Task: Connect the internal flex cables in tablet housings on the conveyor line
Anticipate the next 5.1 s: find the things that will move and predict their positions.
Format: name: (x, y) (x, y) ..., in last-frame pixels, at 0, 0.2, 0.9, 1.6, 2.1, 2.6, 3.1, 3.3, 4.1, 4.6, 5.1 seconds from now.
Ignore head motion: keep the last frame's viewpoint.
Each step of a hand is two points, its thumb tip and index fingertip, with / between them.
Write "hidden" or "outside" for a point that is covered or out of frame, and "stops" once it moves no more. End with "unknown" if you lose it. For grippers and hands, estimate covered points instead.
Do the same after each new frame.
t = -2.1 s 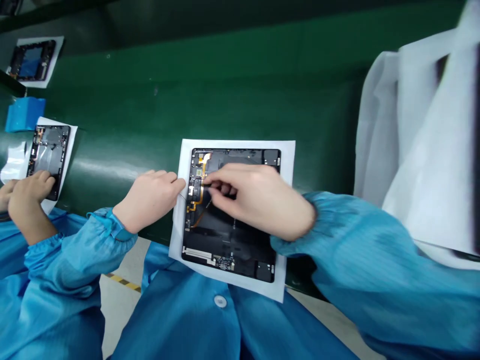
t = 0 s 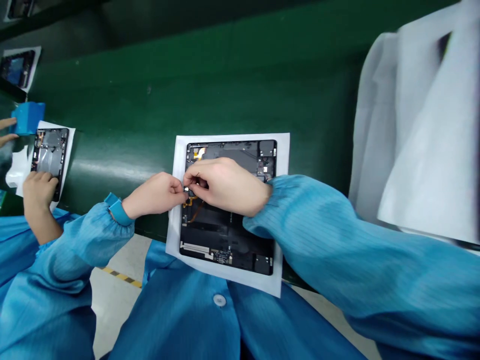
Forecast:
black tablet housing on white foam sheet: (228, 206) (229, 206) (229, 207) (229, 206) (226, 208) (224, 211) (223, 211) (224, 211) (227, 204) (224, 213) (124, 159)
left hand: (181, 198)/(174, 205) (181, 199)/(176, 203) (186, 203)/(178, 204) (179, 189)/(179, 191) (182, 181)/(179, 187) (183, 173)/(181, 180) (191, 169)/(192, 175) (192, 166)/(193, 175) (177, 201)/(172, 210) (181, 208)/(180, 213) (100, 163)/(90, 156)
right hand: (195, 184)/(186, 188) (194, 183)/(185, 187) (194, 178)/(186, 182) (194, 172)/(185, 175) (196, 171)/(188, 173) (201, 174)/(196, 178) (209, 175)/(208, 179) (209, 172)/(209, 177) (216, 181)/(208, 175) (233, 198)/(224, 193) (264, 218)/(249, 213)

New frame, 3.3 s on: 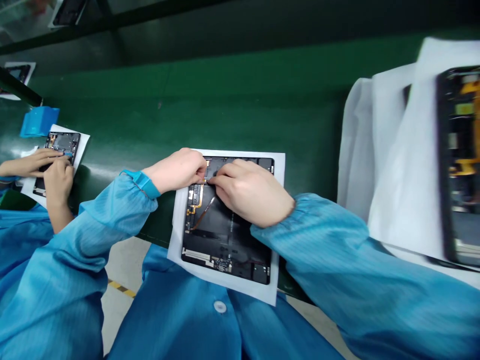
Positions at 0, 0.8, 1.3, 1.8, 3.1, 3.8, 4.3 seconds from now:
black tablet housing on white foam sheet: (229, 219) (220, 209) (227, 213) (130, 164) (61, 172) stops
black tablet housing on white foam sheet: (461, 166) (461, 166) (461, 166) (461, 166) (461, 150) (236, 209) (233, 228)
left hand: (198, 176)/(198, 184) (181, 207)/(176, 216) (185, 214)/(183, 219) (110, 167)/(100, 160) (446, 186)/(420, 164) (197, 242)/(200, 222) (200, 216)/(196, 217)
right hand: (214, 183)/(213, 187) (220, 191)/(213, 185) (235, 208)/(227, 203) (264, 228)/(251, 223) (447, 239)/outside (291, 251)/(276, 231) (267, 252)/(286, 224)

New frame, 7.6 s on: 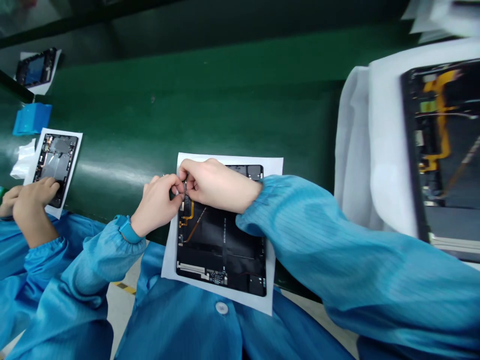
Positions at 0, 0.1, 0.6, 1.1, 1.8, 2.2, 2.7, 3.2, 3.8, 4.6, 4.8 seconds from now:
left hand: (178, 196)/(181, 197) (178, 196)/(182, 197) (186, 187)/(183, 194) (196, 191)/(195, 198) (204, 186)/(200, 190) (186, 189)/(184, 191) (194, 192)/(184, 197) (189, 188)/(184, 191) (180, 226)/(173, 236) (179, 216)/(176, 221) (178, 217)/(176, 220)
right hand: (193, 187)/(180, 183) (196, 188)/(186, 188) (210, 201)/(206, 205) (215, 200)/(212, 205) (218, 201)/(215, 206) (212, 203)/(210, 209) (208, 209)/(207, 214) (185, 215)/(187, 215) (188, 215)/(182, 219) (188, 203)/(182, 208) (190, 200)/(182, 205)

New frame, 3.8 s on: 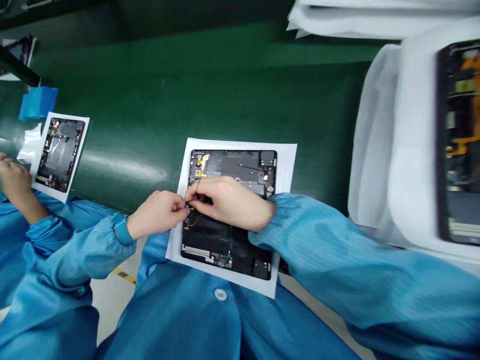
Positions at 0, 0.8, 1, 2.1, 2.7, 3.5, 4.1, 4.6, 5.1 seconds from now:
black tablet housing on white foam sheet: (229, 213) (236, 211) (235, 210) (237, 200) (238, 203) (230, 210) (236, 208) (236, 214) (243, 201)
left hand: (184, 212)/(178, 221) (184, 201)/(181, 205) (183, 202)/(182, 205) (188, 193)/(184, 195) (186, 183)/(184, 188) (187, 178)/(187, 182) (193, 172)/(196, 180) (195, 172)/(199, 175) (188, 251)/(178, 258)
right hand: (193, 201)/(187, 204) (194, 188)/(187, 194) (196, 185)/(188, 191) (200, 175)/(190, 178) (200, 174)/(190, 177) (205, 179)/(201, 184) (218, 176)/(218, 185) (220, 177)/(220, 186) (228, 171)/(220, 178)

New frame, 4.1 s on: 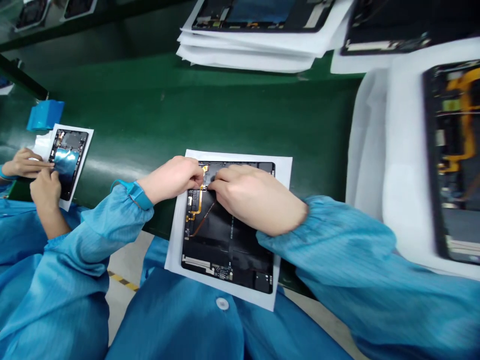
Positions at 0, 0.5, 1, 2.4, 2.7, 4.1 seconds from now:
black tablet housing on white foam sheet: (229, 226) (229, 228) (231, 224) (66, 159) stops
black tablet housing on white foam sheet: (411, 22) (411, 22) (411, 22) outside outside (214, 231)
left hand: (193, 182)/(196, 190) (195, 182)/(198, 185) (188, 261)/(179, 268) (165, 210)/(167, 207) (164, 213)/(165, 208) (167, 198)/(163, 169)
right hand: (217, 186)/(217, 195) (219, 187)/(219, 196) (226, 182)/(219, 188) (305, 22)/(323, 13) outside/(321, 0) (181, 161)/(185, 162)

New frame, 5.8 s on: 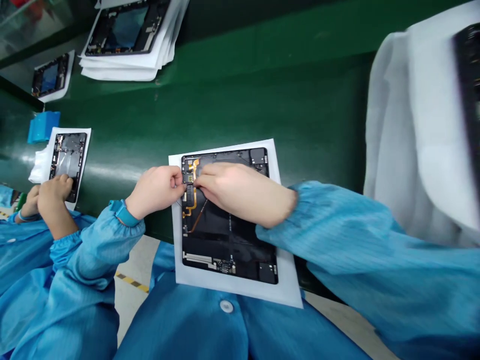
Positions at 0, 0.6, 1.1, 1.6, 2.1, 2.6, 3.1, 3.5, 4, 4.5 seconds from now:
left hand: (179, 185)/(177, 190) (189, 176)/(187, 184) (201, 180)/(200, 189) (193, 174)/(193, 184) (200, 178)/(198, 186) (203, 176)/(201, 185) (177, 205)/(183, 182) (183, 217)/(175, 228) (187, 220)/(179, 227) (182, 223)/(180, 227)
right hand: (202, 184)/(198, 190) (210, 189)/(209, 193) (212, 187)/(213, 195) (208, 183)/(207, 188) (215, 185)/(217, 192) (219, 187)/(218, 192) (188, 209)/(188, 214) (195, 210)/(186, 213) (196, 210)/(188, 215) (193, 201)/(188, 207)

